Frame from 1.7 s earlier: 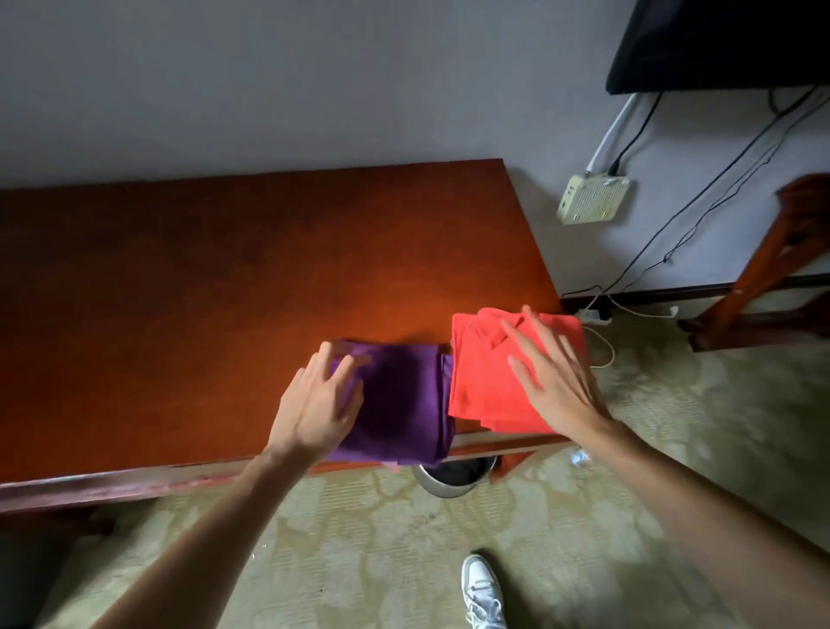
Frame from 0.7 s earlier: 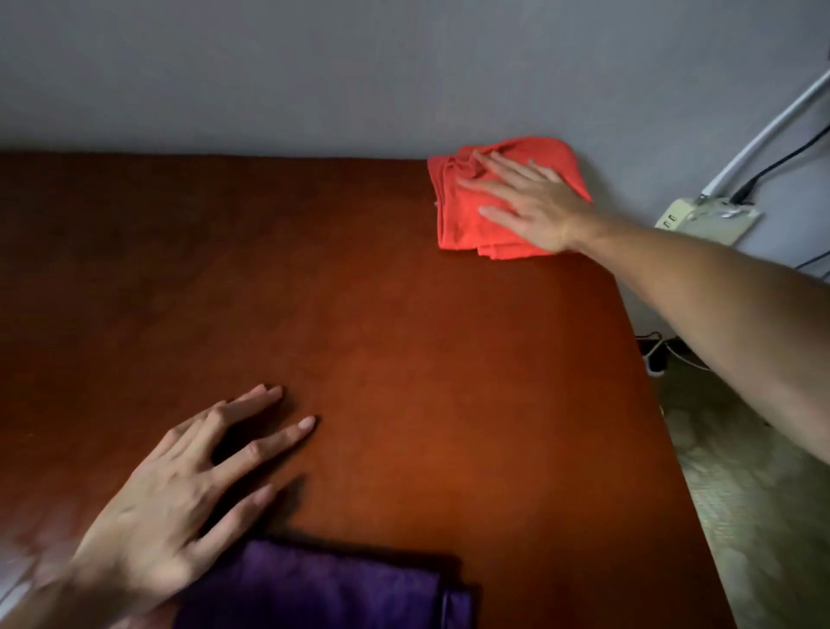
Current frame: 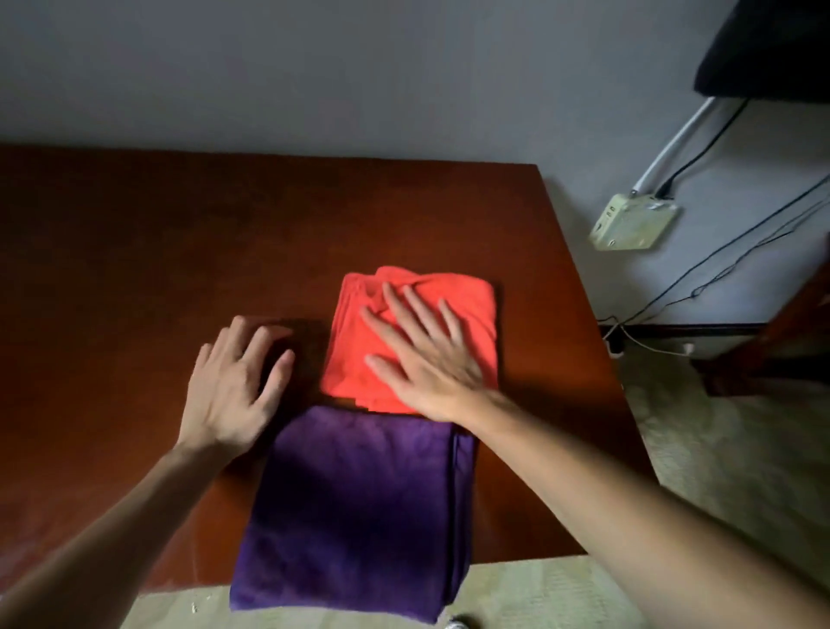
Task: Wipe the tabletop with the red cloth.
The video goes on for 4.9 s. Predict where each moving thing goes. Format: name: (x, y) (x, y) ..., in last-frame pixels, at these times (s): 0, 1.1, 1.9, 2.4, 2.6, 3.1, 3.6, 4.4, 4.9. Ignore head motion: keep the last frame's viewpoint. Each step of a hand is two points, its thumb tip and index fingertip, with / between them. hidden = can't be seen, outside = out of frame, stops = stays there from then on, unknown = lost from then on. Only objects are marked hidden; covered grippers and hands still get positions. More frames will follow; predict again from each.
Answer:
red cloth: (412, 341) (389, 175) (236, 345) (250, 192) (259, 163) (189, 306) (2, 587) (144, 167) (57, 294)
left hand: (282, 356)/(283, 341) (198, 420)/(233, 372) outside/(31, 358) outside/(55, 350) outside/(51, 348) outside/(30, 359) outside outside outside
right hand: (372, 356)/(365, 309) (360, 173)/(356, 145) (210, 377)/(190, 323) (233, 214)/(220, 186) (227, 177)/(229, 149) (134, 314)/(160, 259) outside (105, 176)/(117, 146) outside/(40, 246)

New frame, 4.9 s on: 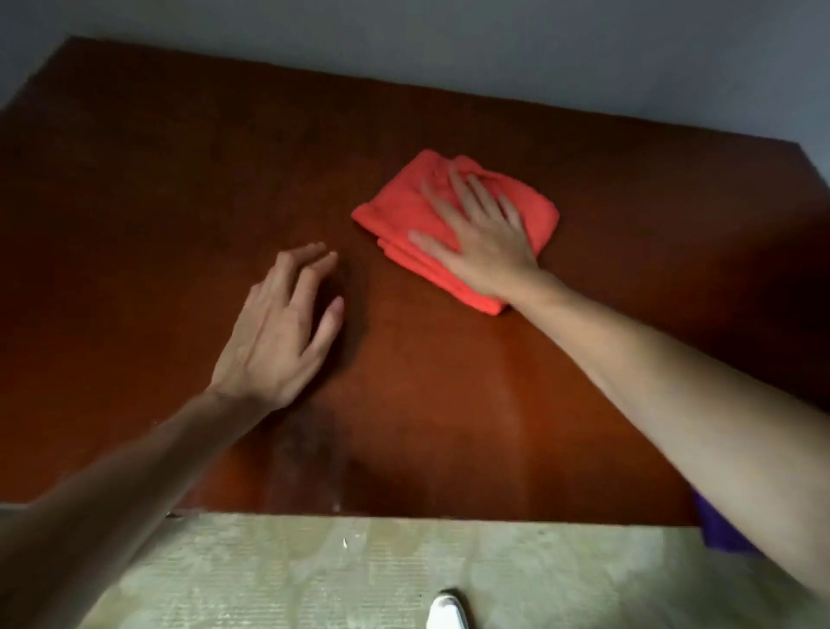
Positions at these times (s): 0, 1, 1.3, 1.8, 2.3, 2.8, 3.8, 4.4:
red cloth: (456, 227) (364, 186) (365, 104) (350, 180) (188, 453) (242, 187) (130, 289) (48, 304)
left hand: (338, 303)/(338, 259) (205, 343)/(238, 297) (208, 342)/(239, 293) (202, 335)/(213, 291) (30, 338)/(58, 300) (26, 337)/(67, 294) outside outside
right hand: (415, 231)/(427, 183) (346, 210)/(322, 171) (339, 108)/(333, 86) (302, 183)/(322, 142) (134, 516)/(134, 408) (218, 208)/(213, 171) (50, 300)/(116, 232) (19, 328)/outside

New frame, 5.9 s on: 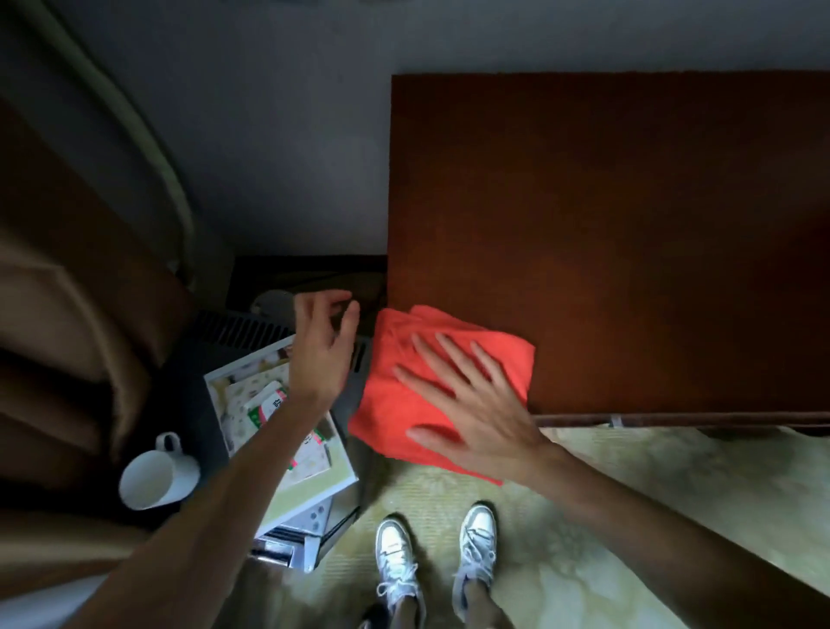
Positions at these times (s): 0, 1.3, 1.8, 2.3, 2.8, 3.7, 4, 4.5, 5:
red cloth: (444, 389) (450, 303) (450, 333) (454, 293) (443, 130) (565, 378) (552, 283) (532, 111) (604, 296)
left hand: (355, 304)/(351, 297) (413, 372)/(421, 336) (346, 325)/(352, 322) (383, 282)/(378, 262) (426, 279)/(411, 255) (476, 328)/(464, 306) (493, 312)/(476, 279) (496, 312)/(488, 280) (500, 318)/(484, 291)
right hand: (411, 427)/(400, 366) (481, 370)/(491, 349) (414, 326)/(419, 281) (434, 300)/(411, 263) (423, 130)/(407, 106) (544, 411)/(521, 350) (539, 276)/(508, 244) (514, 100)/(513, 76) (582, 313)/(577, 252)

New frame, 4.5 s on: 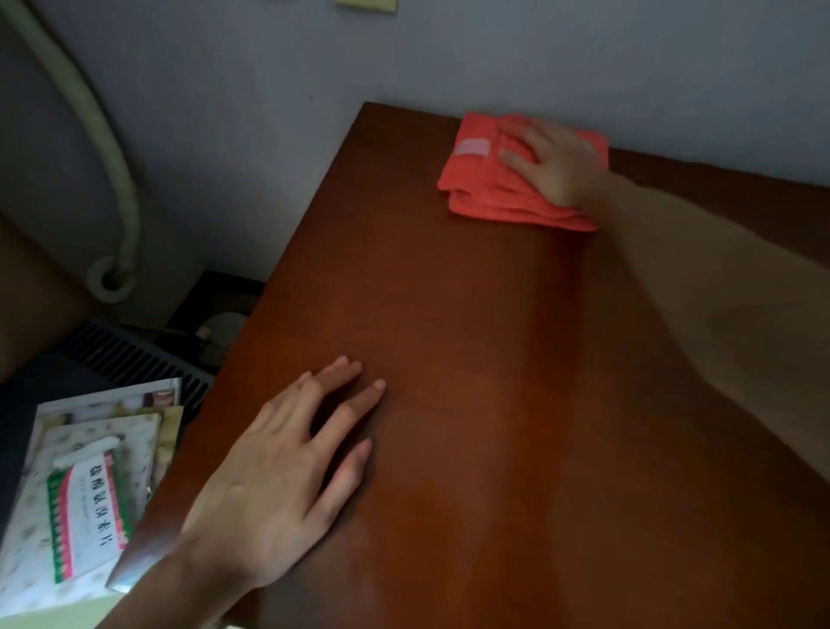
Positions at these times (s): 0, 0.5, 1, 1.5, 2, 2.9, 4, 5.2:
red cloth: (524, 172) (551, 462) (657, 608) (634, 229) (663, 245) (793, 436) outside outside
left hand: (367, 443)/(381, 384) (366, 457)/(369, 400) (500, 497)/(475, 434) (520, 485)/(523, 420) (531, 492)/(527, 423) (745, 524)/(703, 440) (778, 551)/(712, 466) outside
right hand: (498, 153)/(509, 128) (498, 488)/(525, 375) (626, 619)/(572, 509) (619, 219)/(594, 178) (632, 247)/(652, 200) (796, 446)/(730, 361) outside outside

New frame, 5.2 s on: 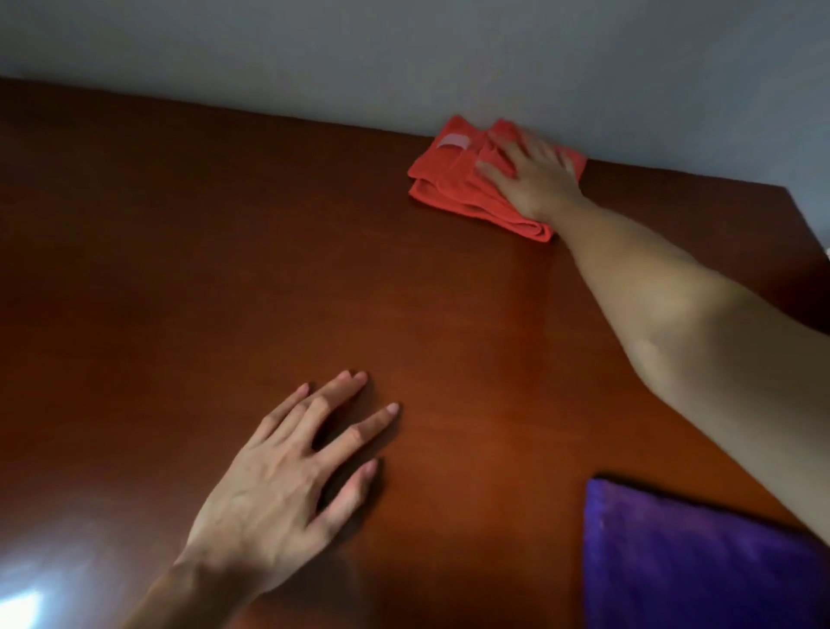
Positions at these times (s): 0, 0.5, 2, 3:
red cloth: (495, 176) (579, 346) (761, 397) (745, 224)
left hand: (371, 466)/(392, 402) (377, 473)/(390, 410) (650, 410)/(614, 365) (723, 433)/(691, 370)
right hand: (477, 167)/(494, 135) (571, 357)/(569, 290) (764, 414)/(752, 338) (749, 220)/(747, 189)

